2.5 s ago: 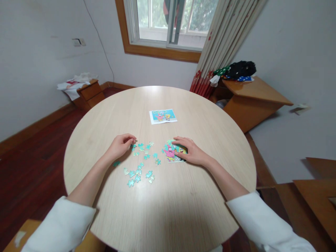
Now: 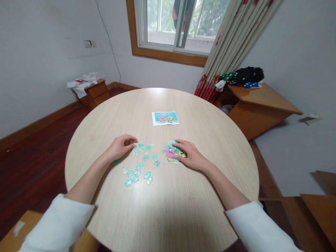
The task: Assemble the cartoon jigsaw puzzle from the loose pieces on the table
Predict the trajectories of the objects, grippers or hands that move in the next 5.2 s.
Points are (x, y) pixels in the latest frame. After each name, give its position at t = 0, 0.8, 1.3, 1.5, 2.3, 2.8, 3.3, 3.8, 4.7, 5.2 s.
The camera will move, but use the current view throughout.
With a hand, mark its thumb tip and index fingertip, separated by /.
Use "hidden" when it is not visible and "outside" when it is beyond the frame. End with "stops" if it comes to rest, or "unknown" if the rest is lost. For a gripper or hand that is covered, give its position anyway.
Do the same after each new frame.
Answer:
left hand: (136, 145)/(137, 142) (135, 146)/(136, 145) (135, 144)/(136, 144) (135, 144)/(135, 144) (136, 145)/(136, 143) (135, 141)/(136, 142) (141, 140)/(141, 141) (153, 146)/(150, 146) (149, 147)/(151, 146) (154, 148)/(154, 147)
right hand: (175, 156)/(171, 146) (180, 149)/(172, 143) stops

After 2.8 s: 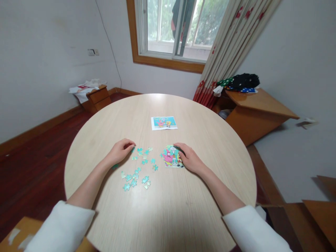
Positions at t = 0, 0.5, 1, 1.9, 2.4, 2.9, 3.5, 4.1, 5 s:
pale green jigsaw piece: (151, 149) (151, 149) (151, 149) (150, 151) (153, 151) (153, 150) (158, 159) (164, 161) (165, 162)
left hand: (134, 145)/(135, 147) (139, 145)/(140, 146) (151, 150)/(148, 150) (147, 151)/(149, 151) (152, 152)/(152, 152) (152, 152)/(151, 151) (155, 161)/(158, 159) (162, 162)/(164, 162) (162, 163)/(166, 162)

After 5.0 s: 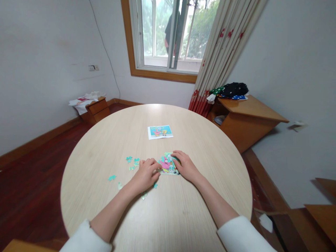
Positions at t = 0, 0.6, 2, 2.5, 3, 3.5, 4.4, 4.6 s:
left hand: (157, 173)/(162, 172) (157, 171)/(162, 175) (140, 155)/(137, 161) (131, 152)/(129, 158) (127, 151)/(125, 156) (128, 152)/(127, 157) stops
right hand: (174, 160)/(169, 157) (174, 160)/(170, 157) (167, 169)/(159, 170) (167, 168)/(159, 168) (168, 168)/(159, 168) (167, 168)/(158, 168) (171, 162)/(169, 153) (172, 162)/(170, 153)

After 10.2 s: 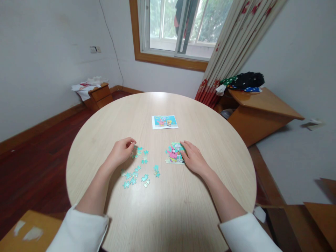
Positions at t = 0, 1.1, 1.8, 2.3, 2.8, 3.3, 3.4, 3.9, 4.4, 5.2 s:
left hand: (134, 144)/(136, 146) (99, 134)/(97, 134) (103, 137)/(97, 137) (101, 138)/(95, 138) (98, 141)/(91, 142) (91, 145)/(85, 147) (91, 145)/(84, 147) (98, 137)/(92, 140) (122, 137)/(123, 137) (130, 144)/(131, 143)
right hand: (181, 151)/(179, 143) (183, 149)/(180, 141) (194, 140)/(191, 138) (203, 140)/(205, 140) (217, 145)/(217, 147) (224, 148)/(223, 151) (225, 148)/(224, 151) (226, 144)/(224, 147) (209, 140)/(210, 143) (191, 147)/(190, 149)

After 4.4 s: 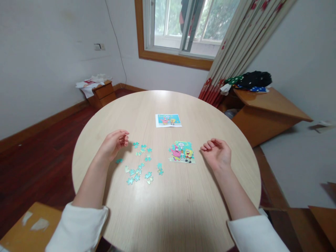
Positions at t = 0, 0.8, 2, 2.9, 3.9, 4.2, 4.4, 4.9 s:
left hand: (127, 134)/(128, 134) (134, 141)/(136, 140) (138, 151)/(133, 151) (133, 140)/(133, 144) (133, 146)/(139, 147) (133, 146)/(136, 146) (133, 146)/(136, 143) (132, 143)/(133, 145)
right hand: (214, 139)/(216, 142) (196, 145)/(195, 147) (193, 150)/(189, 151) stops

